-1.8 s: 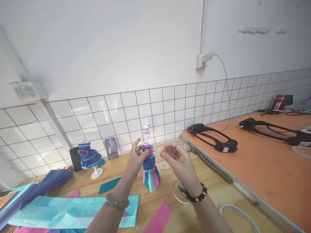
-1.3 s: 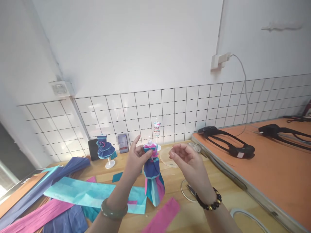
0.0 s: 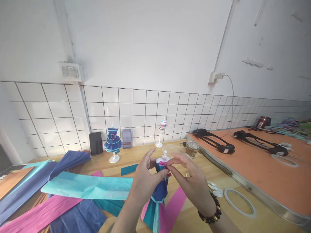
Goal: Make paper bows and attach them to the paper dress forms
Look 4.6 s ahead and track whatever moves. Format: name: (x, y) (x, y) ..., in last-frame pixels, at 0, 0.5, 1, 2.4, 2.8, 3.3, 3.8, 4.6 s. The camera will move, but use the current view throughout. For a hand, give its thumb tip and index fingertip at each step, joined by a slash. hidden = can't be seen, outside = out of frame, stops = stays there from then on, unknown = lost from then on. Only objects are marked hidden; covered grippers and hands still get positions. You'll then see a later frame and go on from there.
left hand: (167, 169)/(154, 148) (168, 172)/(158, 150) (168, 172)/(160, 150) (170, 168)/(160, 152) (169, 170)/(160, 153) (169, 169)/(161, 152) (166, 166)/(161, 154) (168, 167)/(163, 160)
right hand: (173, 167)/(171, 157) (173, 169)/(171, 154) (174, 168)/(170, 154) (175, 169)/(172, 154) (174, 168)/(171, 154) (175, 169)/(170, 155) (178, 169)/(177, 156) (176, 173)/(174, 161)

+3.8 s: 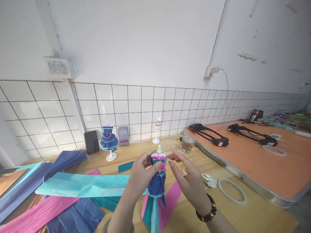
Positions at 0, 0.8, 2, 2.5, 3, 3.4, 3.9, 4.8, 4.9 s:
left hand: (161, 162)/(157, 150) (162, 163)/(159, 156) (161, 164)/(161, 154) (160, 163)/(160, 155) (160, 163)/(159, 154) (161, 164)/(160, 154) stops
right hand: (173, 163)/(171, 151) (170, 168)/(169, 157) (170, 167)/(163, 162) (170, 166)/(163, 161) (169, 162)/(169, 153) (167, 161)/(167, 150) (169, 160)/(168, 151) (167, 157)/(166, 149) (166, 157)/(166, 149)

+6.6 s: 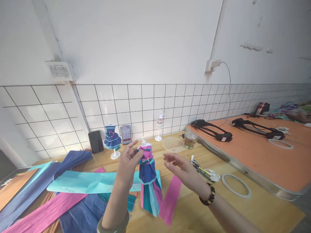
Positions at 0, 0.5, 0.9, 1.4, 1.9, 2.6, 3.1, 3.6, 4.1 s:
dress form with long striped paper gown: (148, 176) (152, 176) (151, 172) (153, 144) (153, 138) stops
left hand: (143, 150)/(138, 141) (150, 152)/(144, 141) (149, 153)/(143, 140) (127, 145)/(124, 141) (122, 144)/(123, 143) (120, 143)/(128, 144) (112, 146)/(121, 145) (107, 147)/(121, 145) (124, 144)/(124, 145)
right hand: (167, 163)/(163, 157) (150, 139)/(150, 146) (152, 133)/(151, 139) (154, 121)/(154, 125) (153, 118)/(154, 119) (153, 119)/(153, 120) (153, 119)/(153, 118) (161, 118)/(160, 120) (170, 169)/(175, 181)

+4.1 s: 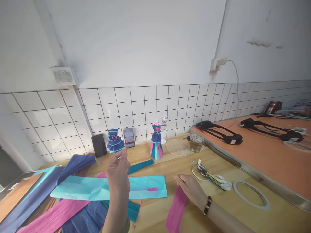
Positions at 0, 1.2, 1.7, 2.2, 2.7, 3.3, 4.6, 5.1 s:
left hand: (126, 150)/(127, 150) (166, 164)/(164, 168) (166, 153)/(165, 153) (164, 150)/(162, 152) (168, 156)/(166, 159) (166, 152)/(164, 154) unknown
right hand: (176, 175)/(182, 189) (180, 176)/(176, 175) (180, 174)/(177, 176) (180, 174)/(177, 177) (183, 170)/(178, 173) (185, 168)/(180, 171) (165, 153)/(166, 151) (163, 154)/(163, 150)

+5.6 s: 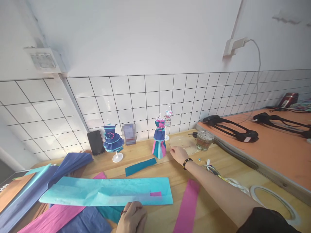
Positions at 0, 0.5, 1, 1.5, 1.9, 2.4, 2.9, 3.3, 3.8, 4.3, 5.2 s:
light blue paper sheet: (108, 192) (108, 192) (115, 190) (118, 192) (116, 197) (108, 205) (107, 206) (104, 205) (104, 205) (105, 201) (109, 222)
narrow pink paper strip: (155, 194) (155, 194) (155, 194) (155, 194) (155, 194) (135, 200) (155, 168) (183, 174) (191, 180) stops
left hand: (144, 213)/(147, 216) (144, 216)/(148, 222) (130, 209)/(136, 200) (107, 202)/(112, 190) (113, 201)/(117, 191) (112, 207)/(117, 197) (116, 207)/(119, 202) (117, 207)/(120, 205) (119, 203)/(121, 203) (121, 187)/(129, 176) (117, 205)/(123, 203)
right hand: (170, 153)/(171, 151) (164, 195)/(159, 189) (144, 198)/(148, 190) (141, 188)/(143, 186) (137, 222)/(135, 229) (148, 201)/(144, 197) (170, 179)/(166, 183) (200, 183)/(195, 184) (174, 206)/(170, 205) (185, 196)/(177, 198) (189, 194)/(180, 193)

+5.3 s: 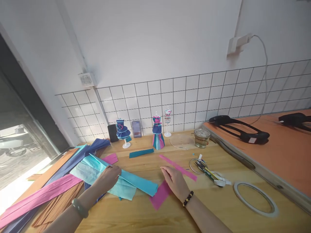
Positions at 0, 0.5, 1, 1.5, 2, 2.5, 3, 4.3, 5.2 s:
light blue paper sheet: (114, 178) (116, 176) (118, 176) (118, 177) (116, 184) (114, 190) (114, 189) (73, 178) hidden
left hand: (116, 175)/(120, 177) (115, 174)/(121, 170) (117, 167)/(127, 162) (114, 165)/(118, 167) (101, 188)/(110, 184) (89, 193)/(103, 189) (103, 182)/(114, 174) (61, 178)/(66, 178) unknown
right hand: (164, 169)/(159, 169) (163, 171)/(159, 172) (162, 172)/(158, 173) (162, 173)/(158, 173) stops

